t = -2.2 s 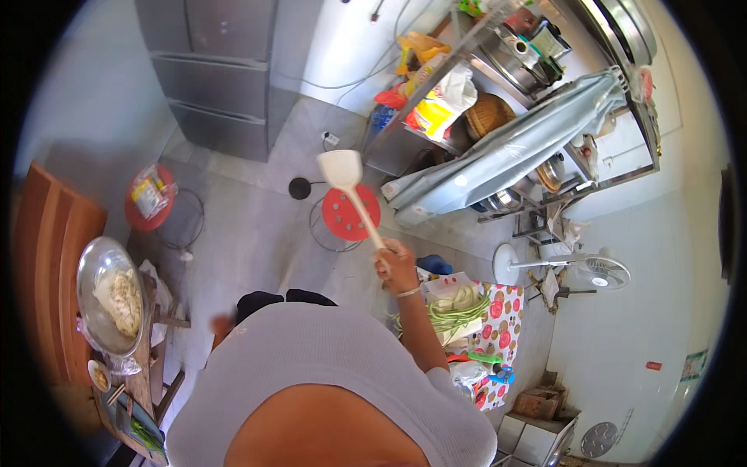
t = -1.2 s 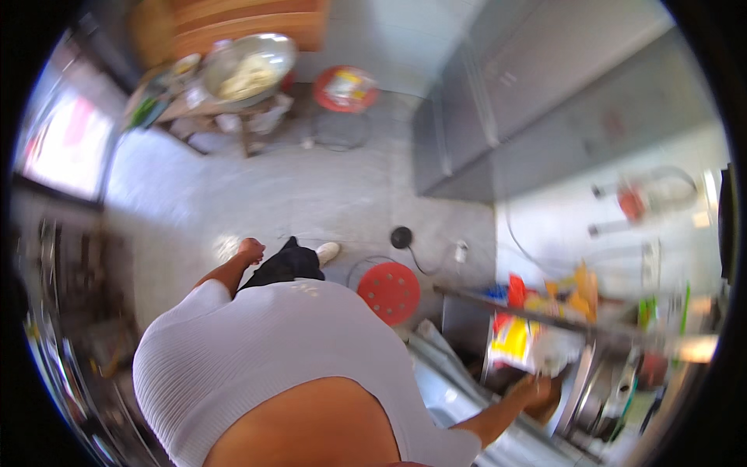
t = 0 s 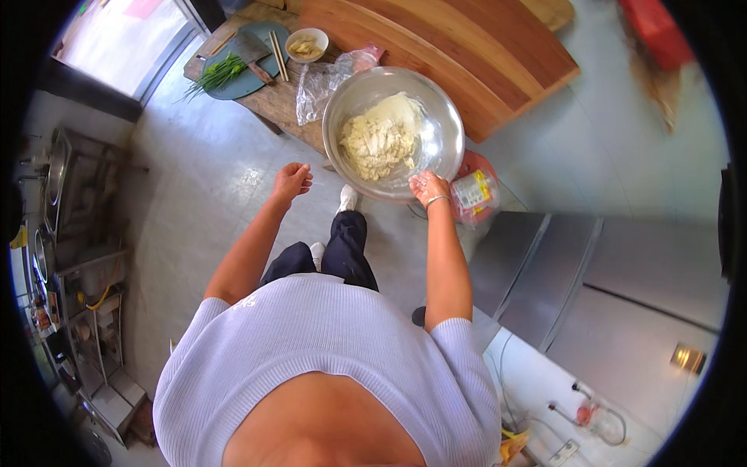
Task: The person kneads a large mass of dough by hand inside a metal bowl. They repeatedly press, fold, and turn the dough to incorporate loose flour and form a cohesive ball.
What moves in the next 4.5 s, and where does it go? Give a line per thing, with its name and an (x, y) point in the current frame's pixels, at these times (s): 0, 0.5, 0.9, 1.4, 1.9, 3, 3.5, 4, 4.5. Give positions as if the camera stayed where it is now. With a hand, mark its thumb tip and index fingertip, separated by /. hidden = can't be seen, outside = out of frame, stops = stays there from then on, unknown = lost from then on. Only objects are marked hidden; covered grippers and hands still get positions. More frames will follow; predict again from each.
mass of dough: (379, 142) (362, 149) (362, 130) (363, 135) (367, 148) (368, 140) (364, 140) (367, 163) (366, 142)
left hand: (307, 166)/(308, 171) (324, 127)/(315, 131) (326, 121)/(317, 128) (332, 118)/(324, 124) stops
right hand: (428, 167)/(421, 170) (370, 139)/(390, 139) (355, 156)/(358, 144) (367, 148)/(372, 141) (373, 133)/(386, 132) (364, 131)/(379, 126) (360, 154)/(363, 143) (385, 199)/(393, 188) (368, 146)/(372, 152)

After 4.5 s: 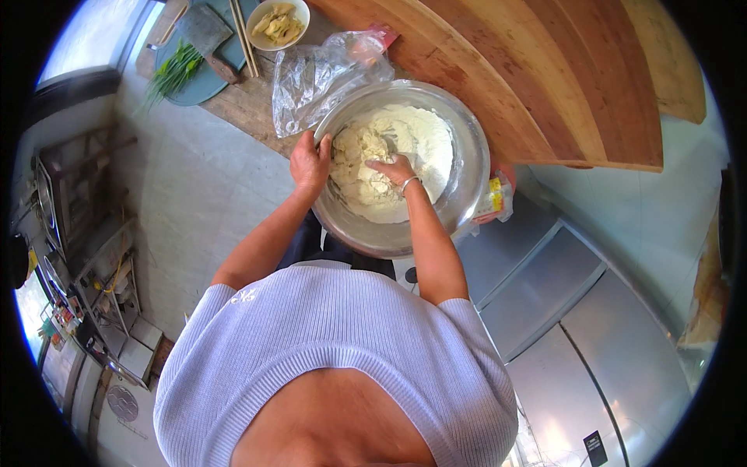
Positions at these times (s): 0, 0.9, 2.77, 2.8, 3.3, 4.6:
mass of dough: (364, 163) (398, 166) (410, 161) (410, 160) (399, 178) (401, 180)
right hand: (368, 163)/(374, 158) (399, 172)/(431, 141) (389, 186)/(404, 166) (389, 185)/(403, 166) (404, 148)/(409, 133) (414, 167)/(428, 150)

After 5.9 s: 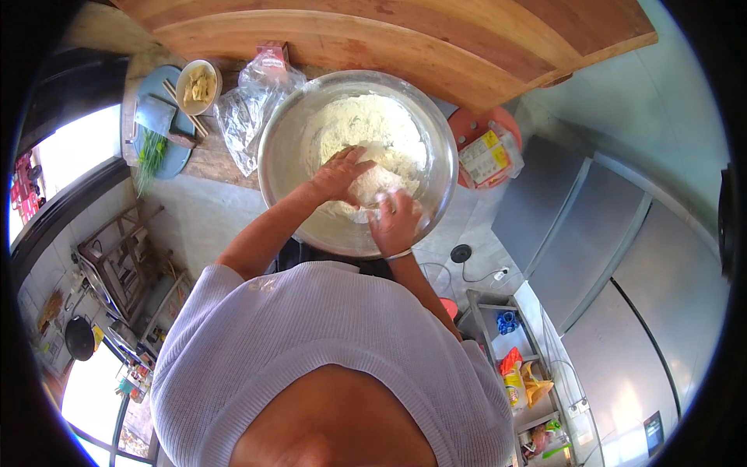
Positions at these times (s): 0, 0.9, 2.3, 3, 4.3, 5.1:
mass of dough: (373, 187) (367, 179) (360, 168) (371, 158) (357, 135) (360, 152)
left hand: (355, 201)/(371, 163) (348, 191)/(367, 150) (337, 185)/(350, 144) (343, 162)/(361, 133) (343, 140)/(324, 115) (360, 126)/(351, 98)
right hand: (367, 218)/(381, 195) (361, 206)/(376, 177) (365, 178)/(382, 146) (377, 162)/(370, 157) (383, 185)/(390, 170) (369, 110)/(388, 104)

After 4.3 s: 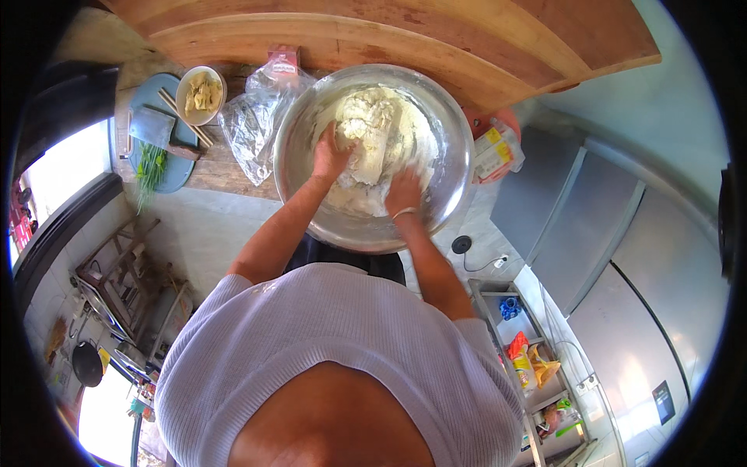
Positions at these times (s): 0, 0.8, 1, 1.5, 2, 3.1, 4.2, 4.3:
mass of dough: (366, 138) (371, 155) (364, 151) (357, 162) (365, 153) (369, 152) (365, 156) (366, 163)
left hand: (354, 144)/(333, 120) (371, 129)/(360, 102) (350, 94)/(357, 98) (347, 192)/(354, 162) (349, 145)/(348, 124) (357, 158)/(372, 131) (351, 163)/(365, 124) (350, 176)/(362, 132)
right hand: (393, 185)/(400, 170) (377, 113)/(395, 106) (377, 132)/(389, 113) (356, 196)/(364, 174) (380, 150)/(390, 138) (373, 162)/(383, 142) (374, 178)/(382, 144) (370, 192)/(380, 159)

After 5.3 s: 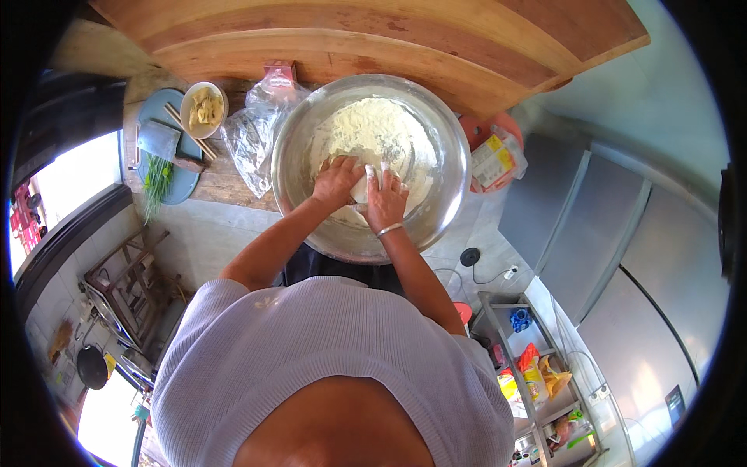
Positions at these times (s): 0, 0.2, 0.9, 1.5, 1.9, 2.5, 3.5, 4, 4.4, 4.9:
mass of dough: (361, 187) (364, 171) (367, 162) (369, 172) (368, 189) (369, 190) (369, 151) (366, 153) (363, 165) (361, 169)
left hand: (351, 198)/(365, 164) (352, 179)/(363, 151) (364, 161)/(365, 136) (354, 177)/(364, 150) (347, 206)/(359, 165) (344, 209)/(359, 168) (367, 190)/(340, 158) (370, 212)/(372, 177) (356, 227)/(359, 193) (350, 169)/(339, 149)
right hand: (365, 196)/(373, 170) (366, 180)/(378, 153) (369, 171)/(382, 148) (375, 188)/(385, 163) (370, 200)/(372, 191) (389, 197)/(382, 198) (367, 152)/(410, 130) (361, 141)/(373, 111) (361, 179)/(364, 147) (363, 194)/(366, 169)

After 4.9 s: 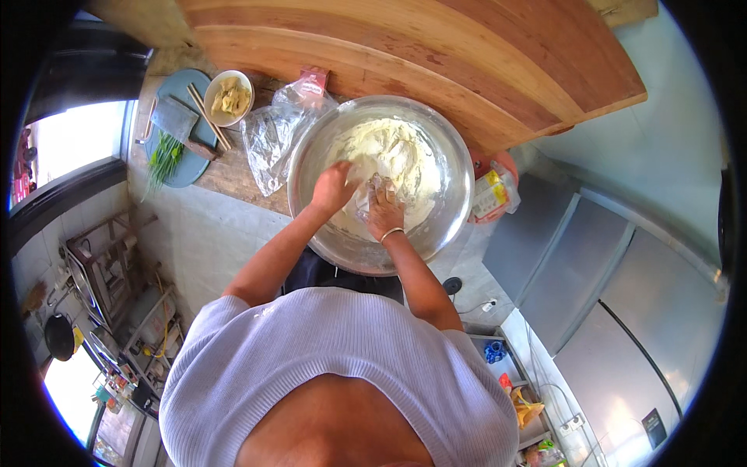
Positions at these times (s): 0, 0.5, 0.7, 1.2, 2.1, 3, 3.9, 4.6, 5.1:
mass of dough: (368, 184) (376, 180) (371, 185) (369, 188) (368, 191) (375, 172) (369, 210) (376, 175) (373, 178)
left hand: (358, 182)/(350, 162) (379, 158)/(373, 138) (356, 191)/(356, 168) (355, 198)/(371, 166) (358, 196)/(368, 153) (366, 177)/(373, 143) (351, 215)/(368, 183) (366, 176)/(377, 145) (366, 174)/(374, 147)
right hand: (365, 209)/(371, 185) (390, 141)/(403, 147) (372, 177)/(385, 163) (374, 211)/(389, 176) (373, 223)/(384, 192) (378, 180)/(394, 154) (368, 219)/(378, 199) (377, 182)/(392, 153) (381, 173)/(393, 155)

